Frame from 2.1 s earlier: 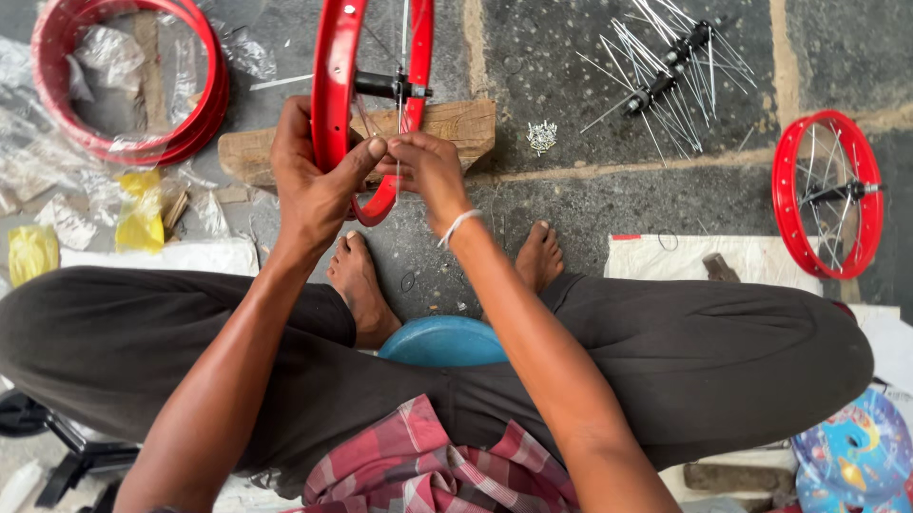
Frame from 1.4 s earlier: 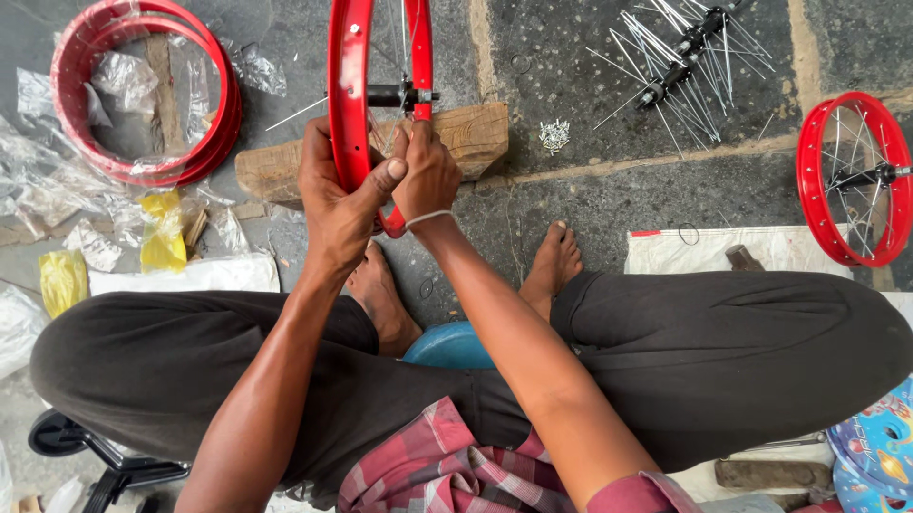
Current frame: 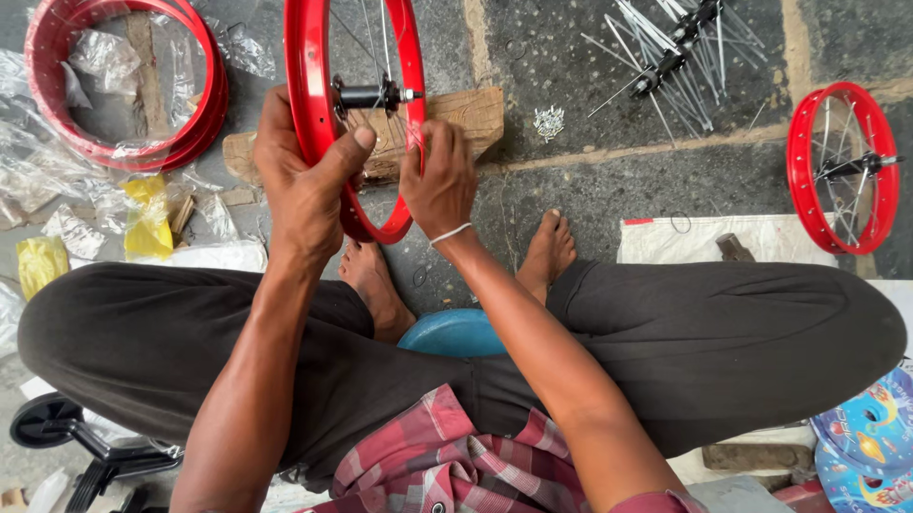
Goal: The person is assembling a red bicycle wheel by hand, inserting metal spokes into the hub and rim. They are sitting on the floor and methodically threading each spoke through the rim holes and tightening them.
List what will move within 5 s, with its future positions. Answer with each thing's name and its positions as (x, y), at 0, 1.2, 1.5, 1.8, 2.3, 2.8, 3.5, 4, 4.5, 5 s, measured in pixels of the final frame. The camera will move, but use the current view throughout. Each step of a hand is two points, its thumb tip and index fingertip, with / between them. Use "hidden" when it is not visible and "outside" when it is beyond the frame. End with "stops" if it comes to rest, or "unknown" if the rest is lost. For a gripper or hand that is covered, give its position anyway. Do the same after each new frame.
red bicycle wheel with black hub and spokes: (357, 94) (366, 101) (368, 107) (341, 115) (345, 82) (344, 75) (317, 126) stops
left hand: (369, 127)/(332, 102) (387, 129)/(351, 90) (400, 162)/(373, 126) (383, 155)/(345, 93) (390, 158)/(356, 105) (398, 156)/(360, 106) (396, 160)/(355, 126) (394, 161)/(360, 126) (398, 161)/(361, 121) (389, 157)/(362, 129)
right hand: (413, 142)/(423, 135) (385, 130)/(372, 110) (370, 141)/(359, 104) (452, 116)/(457, 98) (543, 152)/(551, 155) (543, 41)/(539, 41) (349, 118)/(331, 78) (350, 110)/(333, 75) (351, 111)/(336, 75) (345, 129)/(349, 113)

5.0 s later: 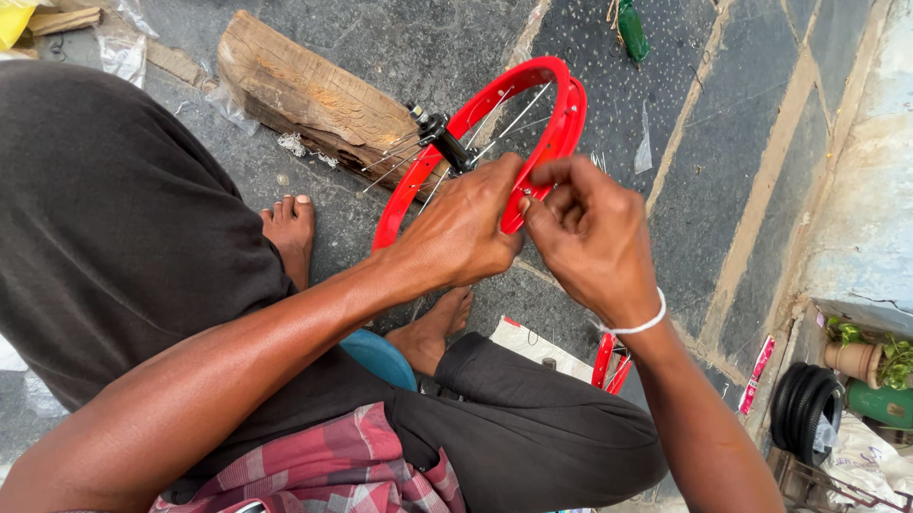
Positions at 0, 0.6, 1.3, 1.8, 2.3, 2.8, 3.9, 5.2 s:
red bicycle wheel with black hub and spokes: (479, 162) (487, 165) (484, 165) (482, 164) (484, 162) (501, 166) (491, 152) (511, 174)
left hand: (512, 227)/(511, 192) (518, 228)/(517, 190) (522, 225)/(521, 198) (519, 223)/(517, 196) (522, 225)/(519, 195) (433, 151)/(417, 119) (410, 151)/(405, 131) (464, 179)/(456, 155)
right hand: (533, 201)/(540, 192) (535, 198)/(544, 196) (534, 199)/(545, 194) (535, 198)/(542, 196) (535, 197)/(544, 193) (553, 168)/(568, 177) (556, 141)/(567, 156) (571, 121)/(572, 126)

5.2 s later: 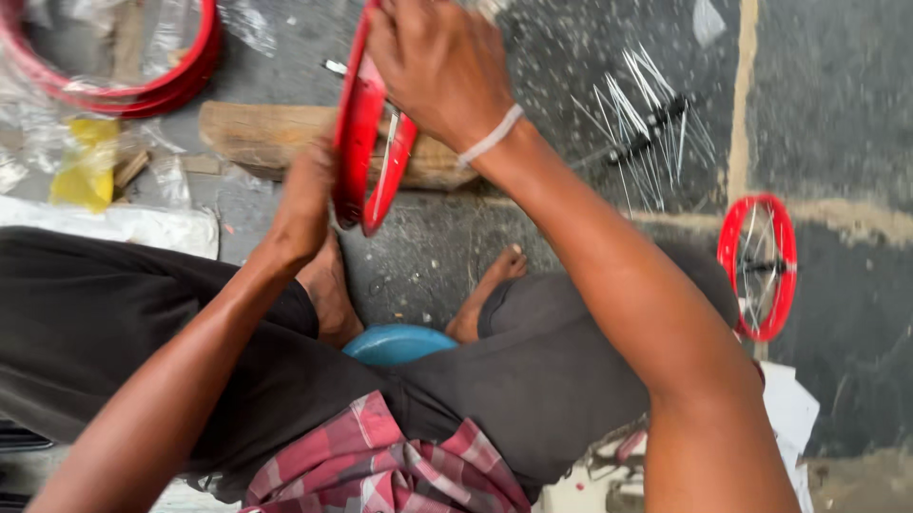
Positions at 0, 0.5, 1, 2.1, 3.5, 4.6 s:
red bicycle wheel with black hub and spokes: (378, 107) (388, 115) (393, 111) (415, 38) (367, 98) (327, 194)
left hand: (311, 139)/(352, 120) (366, 147)/(376, 96) (427, 134)/(395, 96) (439, 124)/(401, 86) (270, 96)/(305, 117) (211, 191)/(259, 195)
right hand: (375, 16)/(393, 18) (378, 29)/(383, 17) (570, 123)/(575, 126) (557, 86)/(564, 77) (430, 147)/(428, 136) (266, 212)/(269, 209)

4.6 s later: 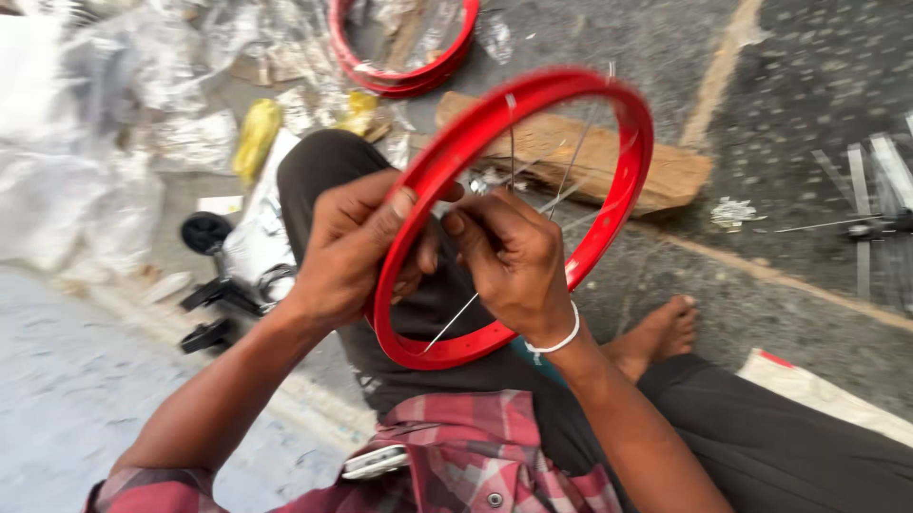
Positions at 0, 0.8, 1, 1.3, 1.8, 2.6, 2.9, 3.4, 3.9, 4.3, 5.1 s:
red bicycle wheel with black hub and spokes: (511, 214) (534, 221) (538, 221) (539, 224) (529, 234) (517, 236) (517, 235) (519, 231) stops
left hand: (399, 196)/(443, 201) (385, 195)/(418, 229) (381, 193)/(412, 231) (384, 196)/(409, 228) (402, 203)/(422, 227) (386, 239)/(389, 220) stops
right hand: (445, 220)/(451, 212) (440, 223)/(465, 238) (441, 222)/(464, 235) (439, 221)/(461, 235) (440, 219)/(461, 237) (423, 230)/(448, 246) (425, 231)/(444, 246) (426, 227)/(441, 241) stops

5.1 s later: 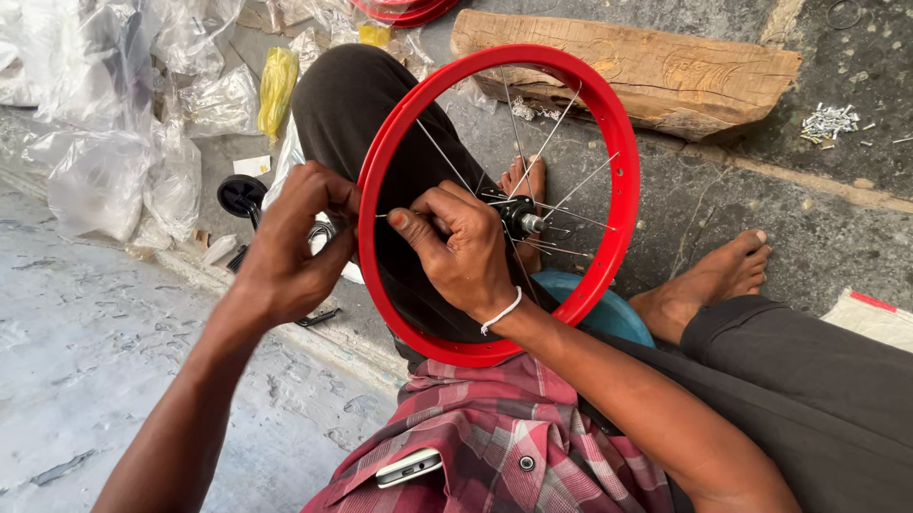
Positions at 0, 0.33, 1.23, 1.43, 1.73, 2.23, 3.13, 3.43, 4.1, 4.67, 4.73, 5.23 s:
red bicycle wheel with black hub and spokes: (498, 205) (494, 190) outside outside outside outside outside outside outside outside outside outside
left hand: (356, 233)/(355, 213) (355, 217)/(337, 174) (627, 2)/outside (629, 14)/outside (647, 71)/outside (655, 45)/outside (630, 15)/outside outside (650, 61)/outside (632, 37)/outside (640, 43)/outside (653, 66)/outside
right hand: (388, 214)/(411, 225) (406, 180)/(426, 200) (630, 57)/(634, 47) (610, 68)/(606, 49) (621, 66)/(626, 55) (623, 61)/(634, 49) (618, 21)/outside outside (633, 20)/(641, 1) (851, 98)/(874, 79) (854, 88)/(871, 74) outside

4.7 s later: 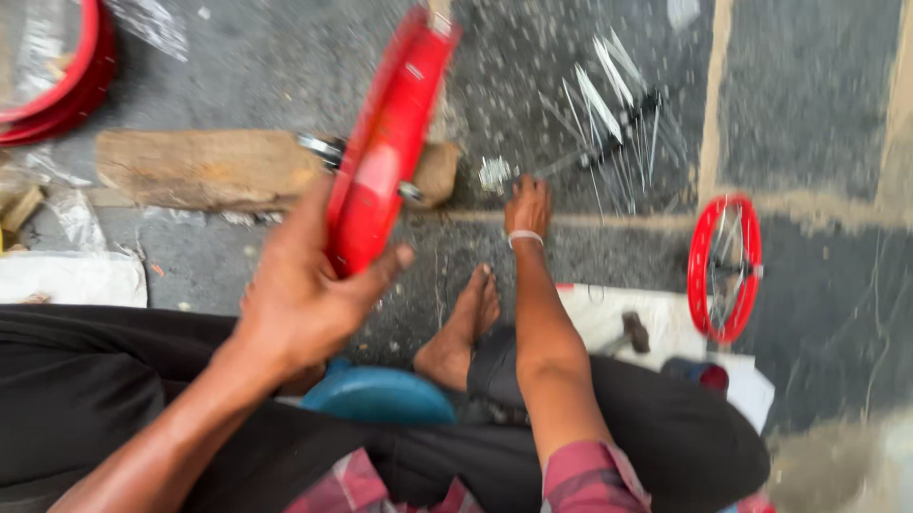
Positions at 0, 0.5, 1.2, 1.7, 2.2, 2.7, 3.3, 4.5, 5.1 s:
red bicycle wheel with black hub and spokes: (388, 145) (399, 150) (361, 205) (367, 212) (447, 200) (449, 213) (439, 219) (399, 140) (398, 138)
left hand: (405, 255)/(367, 202) (417, 264)/(384, 206) (424, 282)/(399, 217) (422, 280)/(403, 224) (414, 222)/(409, 193) (395, 208)/(390, 179) (380, 204)/(379, 169) (435, 218)/(382, 185) (452, 226)/(407, 189)
right hand: (516, 192)/(521, 183) (573, 87)/(569, 85) (403, 234)/(399, 189) (403, 236)/(415, 233) (432, 235)/(417, 189) (407, 220)/(384, 185) (388, 219)/(375, 202) (502, 198)/(509, 187) (557, 99)/(551, 95)

